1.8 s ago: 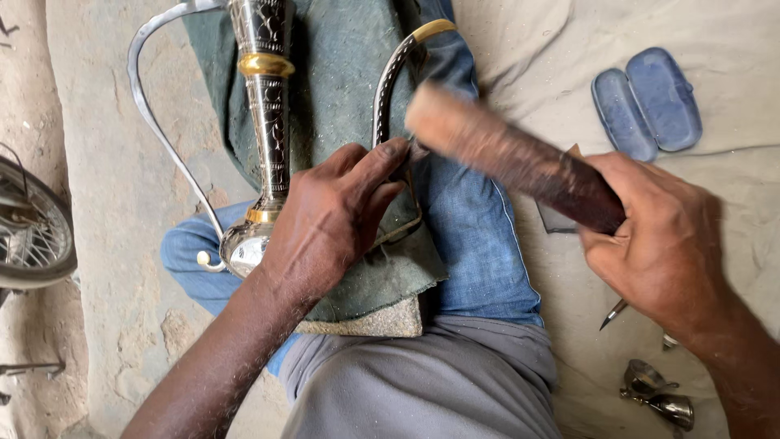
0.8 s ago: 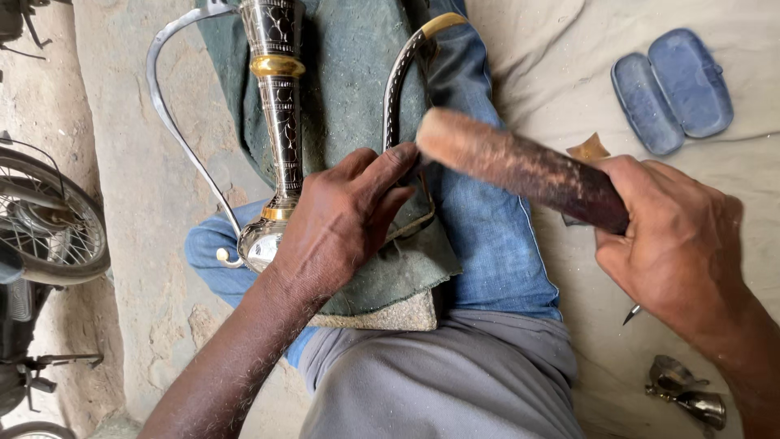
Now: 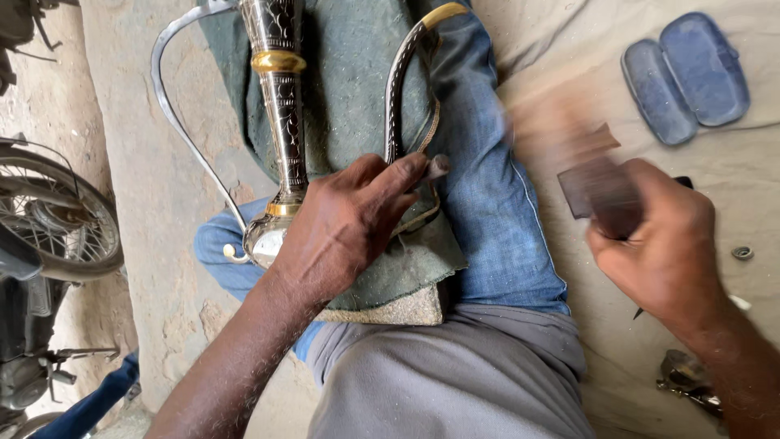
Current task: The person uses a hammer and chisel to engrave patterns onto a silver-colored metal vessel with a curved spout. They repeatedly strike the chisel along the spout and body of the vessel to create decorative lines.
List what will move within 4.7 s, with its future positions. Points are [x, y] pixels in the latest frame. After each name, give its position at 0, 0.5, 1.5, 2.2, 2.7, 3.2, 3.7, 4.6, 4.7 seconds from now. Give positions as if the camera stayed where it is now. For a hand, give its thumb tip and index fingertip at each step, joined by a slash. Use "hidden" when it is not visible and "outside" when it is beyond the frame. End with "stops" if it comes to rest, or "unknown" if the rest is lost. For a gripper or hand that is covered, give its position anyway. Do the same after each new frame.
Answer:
wooden mallet stick: [591, 171] [532, 189] [538, 214] [586, 217] [538, 234] [534, 248] [641, 259] [573, 285] [494, 272]
small metal chisel: [433, 169] [429, 173] [434, 201] [429, 212] [428, 219] [419, 232] [415, 237] [397, 249] [395, 250]
left hand: [411, 201]/[423, 160] [411, 209]/[425, 164] [406, 229]/[427, 181] [390, 237]/[420, 193] [385, 240]/[418, 206] [375, 246]/[411, 212] [362, 248]/[405, 223] [342, 241]/[388, 229] [341, 240]/[387, 230]
right hand: [582, 220]/[593, 189] [584, 227]/[597, 196] [567, 241]/[583, 220] [568, 255]/[580, 240] [569, 259]/[580, 251] [555, 269]/[574, 241] [553, 274]/[566, 263] [523, 280]/[534, 273] [517, 281]/[530, 274]

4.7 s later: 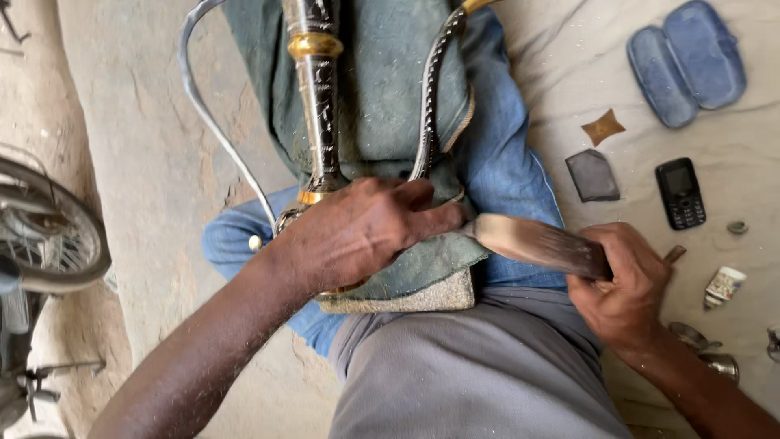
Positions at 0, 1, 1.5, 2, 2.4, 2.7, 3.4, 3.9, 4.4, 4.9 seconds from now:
wooden mallet stick: [551, 248] [612, 296] [681, 285] [575, 271] [619, 278] [587, 224] [431, 262] [431, 262] [431, 262] [564, 215]
small metal chisel: [467, 227] [452, 239] [451, 244] [446, 246] [434, 260] [378, 259] [157, 182] [150, 258] [147, 168] [143, 49]
engraved metal vessel with curved spout: [324, 168] [324, 168] [324, 168] [324, 168] [324, 168] [324, 168] [324, 168] [295, 212] [382, 204] [373, 174]
left hand: [409, 219]/[458, 207] [400, 229]/[452, 217] [406, 226]/[455, 223] [401, 239]/[445, 230] [392, 259]/[431, 248] [361, 278]/[380, 253] [176, 189]/[181, 176] [155, 269]/[173, 234] [367, 318]/[364, 266] [130, 289]/[86, 252]
right hand: [574, 256]/[589, 247] [572, 267]/[596, 269] [573, 265]/[590, 270] [569, 275]/[579, 270] [569, 279]/[594, 269] [551, 279]/[566, 256] [421, 235]/[418, 206] [334, 246]/[322, 191] [449, 266]/[453, 218] [538, 282]/[578, 205]

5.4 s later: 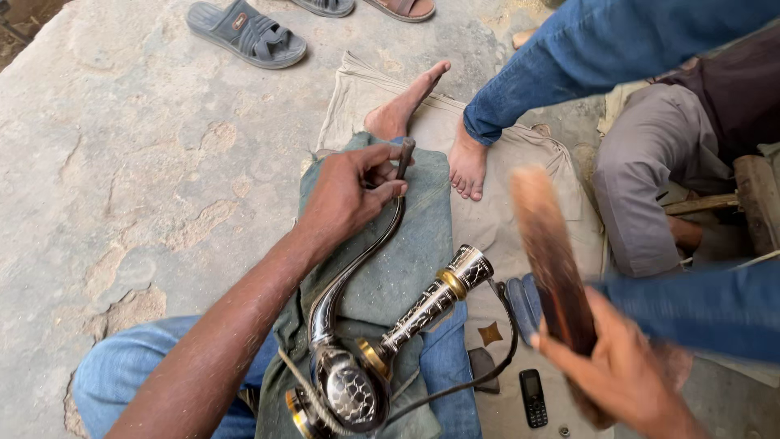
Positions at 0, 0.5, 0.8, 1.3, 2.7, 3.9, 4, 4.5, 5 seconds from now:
wooden mallet stick: [561, 293] [512, 84] [494, 115] [588, 104] [528, 171] [557, 161] [525, 186] [553, 162] [549, 182]
small metal chisel: [403, 165] [409, 140] [409, 142] [423, 147] [429, 160] [420, 163] [421, 171] [418, 173] [422, 180]
left hand: [402, 192]/[405, 156] [409, 167]/[410, 129] [409, 169]/[408, 129] [419, 173]/[421, 136] [421, 181]/[423, 150] [418, 187]/[419, 158] [417, 191]/[422, 163] [412, 195]/[415, 168] [414, 195]/[419, 172]
right hand: [544, 342]/[557, 313] [513, 144]/[514, 101] [529, 136]/[516, 88] [541, 139]/[551, 93] [548, 199]/[547, 167] [542, 217]/[540, 179] [541, 223]/[543, 188] [536, 220]/[541, 191] [538, 241]/[544, 212]

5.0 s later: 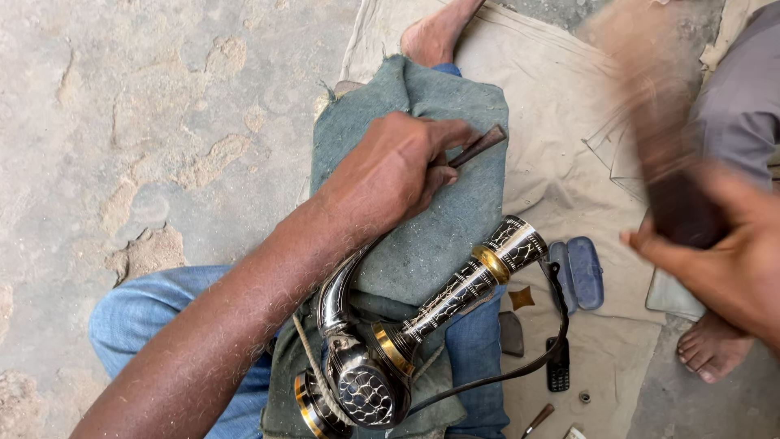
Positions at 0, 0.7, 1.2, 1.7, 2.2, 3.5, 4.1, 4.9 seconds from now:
wooden mallet stick: [668, 159] [598, 189] [638, 157] [681, 163] [576, 211] [707, 239] [631, 214] [569, 218]
small metal chisel: [474, 149] [459, 152] [446, 157] [450, 169] [432, 179] [433, 159] [444, 175] [433, 175]
left hand: [461, 171]/[472, 136] [446, 181]/[453, 142] [437, 188]/[444, 147] [437, 196]/[450, 150] [426, 205]/[434, 165] [422, 194]/[441, 144] [424, 203]/[454, 160] [417, 207]/[437, 156]
right hand: [626, 239]/[644, 199] [612, 239]/[635, 197] [612, 222]/[637, 203] [594, 247]/[613, 225] [593, 249]/[615, 215] [649, 252]/[668, 211] [575, 301]/[586, 271] [582, 291]/[594, 263]

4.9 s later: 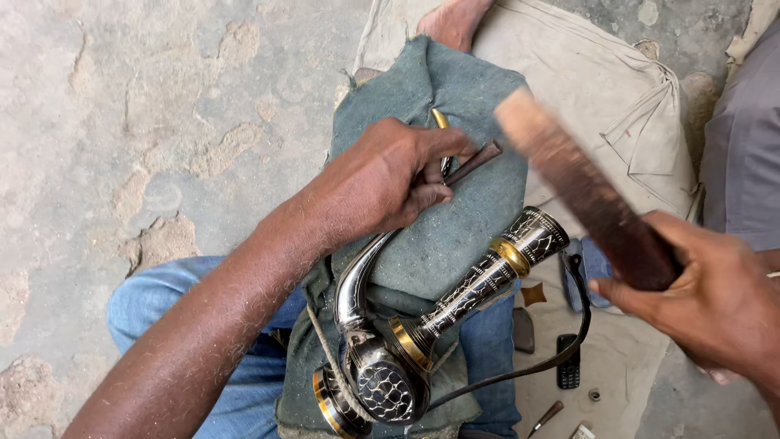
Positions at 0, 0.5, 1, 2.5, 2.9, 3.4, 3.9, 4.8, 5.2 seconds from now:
wooden mallet stick: [603, 213] [704, 199] [721, 186] [676, 202] [594, 222] [586, 236] [620, 202] [586, 240] [699, 291]
small metal chisel: [470, 165] [474, 175] [466, 174] [450, 176] [441, 182] [442, 186] [427, 190] [419, 189] [452, 207]
left hand: [451, 198]/[475, 145] [449, 204]/[479, 161] [441, 207]/[464, 160] [430, 209]/[454, 158] [423, 214]/[444, 165] [417, 219]/[442, 179] [410, 223]/[430, 176] [413, 221]/[435, 179] [440, 231]/[464, 188]
right hand: [615, 290]/[629, 261] [603, 289]/[621, 276] [610, 279]/[630, 261] [587, 295]/[609, 281] [579, 292]/[596, 274] [587, 304]/[607, 291] [595, 282]/[622, 272] [587, 317]/[607, 298] [632, 305]/[660, 270]

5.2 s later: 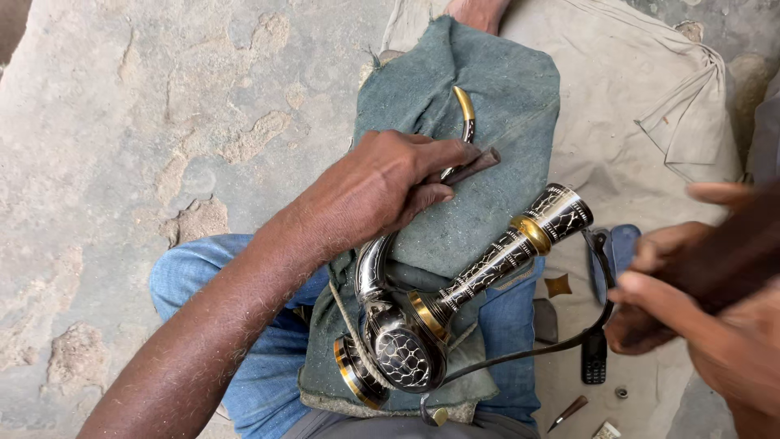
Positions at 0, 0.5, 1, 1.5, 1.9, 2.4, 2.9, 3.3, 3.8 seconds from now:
wooden mallet stick: [725, 262] [605, 217] [682, 202] [636, 209] [700, 178] [594, 240] [654, 214] [603, 230] [653, 206]
small metal chisel: [467, 169] [463, 173] [463, 180] [456, 181] [450, 188] [448, 198] [449, 196] [443, 198] [439, 201]
left hand: [455, 194]/[478, 151] [455, 198]/[470, 158] [451, 209]/[467, 164] [445, 209]/[459, 166] [441, 215]/[460, 172] [438, 220]/[458, 178] [435, 223]/[453, 182] [431, 225]/[450, 185] [427, 228]/[446, 189]
right hand: [653, 277]/[684, 241] [622, 276]/[639, 201] [634, 289]/[647, 250] [623, 286]/[637, 249] [625, 283]/[651, 243] [614, 296]/[638, 257] [617, 298]/[637, 263] [610, 298]/[621, 253] [604, 303]/[624, 242]

